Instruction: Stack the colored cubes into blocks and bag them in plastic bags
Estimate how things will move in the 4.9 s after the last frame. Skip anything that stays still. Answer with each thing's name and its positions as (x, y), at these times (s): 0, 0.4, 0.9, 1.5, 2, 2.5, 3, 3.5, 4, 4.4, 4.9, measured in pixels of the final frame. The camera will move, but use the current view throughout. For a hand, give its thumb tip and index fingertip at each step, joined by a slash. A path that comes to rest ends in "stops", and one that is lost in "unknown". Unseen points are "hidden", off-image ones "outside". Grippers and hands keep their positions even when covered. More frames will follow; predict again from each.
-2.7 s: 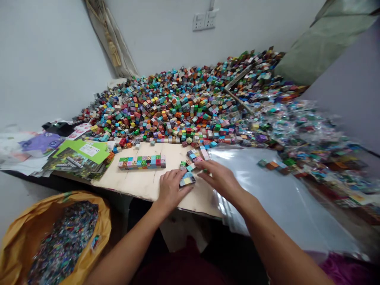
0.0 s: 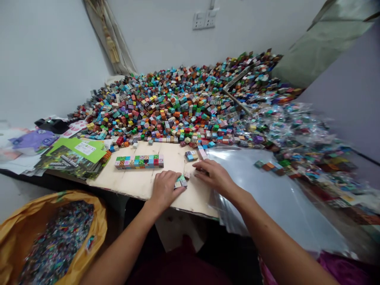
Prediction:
strip of multicolored cubes: (180, 182) (179, 182) (177, 182) (174, 182) (169, 183) (166, 185) (165, 186) (163, 186) (163, 186) (168, 184) (168, 183)
small blue and tan cube cluster: (191, 156) (190, 156) (184, 162) (181, 180) hidden hidden hidden hidden hidden hidden hidden
small pink and green cube cluster: hidden hidden hidden (202, 166) (202, 169) (194, 175) (193, 173) (194, 180) (198, 178) (189, 181) (187, 180)
single brown cube: hidden (187, 166) (173, 162) stops
right hand: (195, 175)/(191, 168) (187, 168)/(189, 168) (192, 166)/(182, 159) (184, 185)/(177, 171) (209, 174)/(205, 161) (197, 183)/(190, 170) (198, 181)/(190, 167) (195, 186)/(190, 176) (197, 167)/(198, 156) (195, 188)/(187, 173) (192, 188)/(184, 172)

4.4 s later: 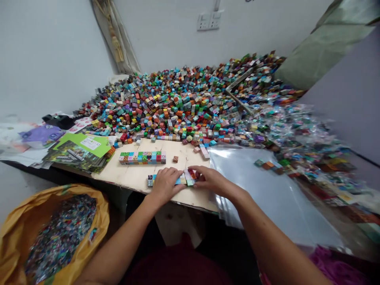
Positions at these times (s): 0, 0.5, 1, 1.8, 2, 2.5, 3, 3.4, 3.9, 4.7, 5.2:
strip of multicolored cubes: (170, 179) (171, 178) (169, 179) (176, 179) (174, 180) (173, 180) (167, 180) (140, 156) stops
left hand: (183, 186)/(182, 173) (184, 187)/(182, 173) (196, 195)/(197, 180) (168, 189)/(167, 173) (156, 190)/(153, 172) (150, 186)/(153, 174) (140, 186)/(142, 173) (112, 163)/(116, 151) (117, 162)/(120, 152) (118, 163)/(119, 156) (163, 177)/(167, 171)
right hand: (196, 183)/(189, 169) (194, 183)/(186, 168) (192, 170)/(185, 169) (201, 186)/(192, 175) (200, 186)/(192, 174) (197, 185)/(191, 176) (190, 183)/(186, 175) (160, 158)/(159, 152) (160, 157)/(160, 152) (164, 159)/(160, 149) (192, 134)/(192, 128)

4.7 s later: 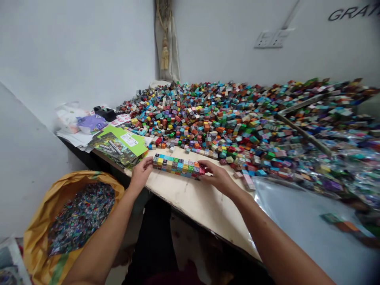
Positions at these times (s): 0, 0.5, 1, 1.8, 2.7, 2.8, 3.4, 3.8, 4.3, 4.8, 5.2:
handful of loose colored cubes: hidden hidden hidden (201, 131) (246, 188) (244, 186) (236, 178) (248, 190) (248, 187) (245, 185) (247, 181)
left hand: (153, 165)/(154, 157) (205, 197)/(209, 192) (219, 203)/(228, 188) unknown
right hand: (202, 175)/(198, 162) (240, 156)/(240, 149) (224, 152)/(226, 148) (189, 135)/(189, 128) (246, 204)/(241, 185) (240, 204)/(235, 188) (214, 192)/(209, 185) (259, 214)/(250, 200) (225, 222)/(228, 204) (218, 211)/(223, 200) (230, 213)/(229, 208)

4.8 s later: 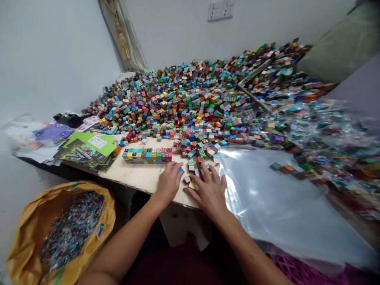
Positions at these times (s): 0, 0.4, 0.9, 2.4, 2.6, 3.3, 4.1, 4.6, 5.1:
left hand: (181, 172)/(183, 165) (187, 190)/(186, 176) (197, 191)/(194, 175) (191, 191)/(192, 173) (193, 190)/(194, 175) (196, 189)/(196, 176) (193, 192)/(194, 180) (194, 193)/(193, 178) (205, 200)/(208, 190)
right hand: (187, 187)/(190, 177) (195, 186)/(195, 181) (201, 176)/(196, 166) (198, 185)/(192, 174) (214, 185)/(209, 174) (206, 192)/(200, 176) (195, 196)/(195, 186) (216, 171)/(210, 162) (216, 191)/(205, 183)

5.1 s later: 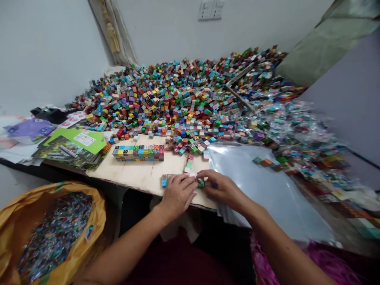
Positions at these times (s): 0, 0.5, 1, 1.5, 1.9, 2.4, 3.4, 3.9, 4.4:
strip of multicolored and pink cubes: (181, 181) (179, 180) (176, 179) (175, 179) (173, 178) (168, 176) stops
left hand: (196, 194)/(199, 184) (199, 187)/(203, 179) (193, 186)/(195, 179) (201, 192)/(204, 181) (195, 189)/(201, 182) (187, 186)/(191, 176) (189, 185)/(191, 177) (194, 187)/(195, 173) (157, 178)/(156, 166)
right hand: (206, 185)/(196, 178) (205, 157)/(201, 148) (199, 183)/(197, 177) (192, 165)/(185, 161) (193, 166)/(185, 164) (196, 178)/(185, 167) (202, 179)/(191, 173) (206, 175)/(200, 168) (195, 184)/(188, 169)

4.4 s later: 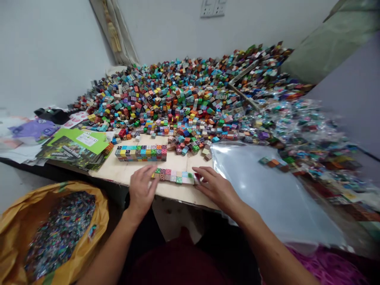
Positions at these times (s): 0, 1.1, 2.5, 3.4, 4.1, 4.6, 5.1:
strip of multicolored and pink cubes: (170, 176) (170, 176) (173, 176) (174, 176) (168, 170) (139, 146) (141, 148)
left hand: (160, 178)/(160, 166) (150, 185)/(151, 173) (150, 185)/(150, 175) (147, 183)/(149, 172) (135, 179)/(139, 167) (109, 155)/(113, 142) (113, 156)/(116, 145)
right hand: (199, 184)/(192, 169) (176, 181)/(174, 168) (188, 180)/(184, 170) (201, 181)/(195, 170) (195, 174)/(193, 165) (161, 150)/(163, 143) (161, 151)/(163, 144)

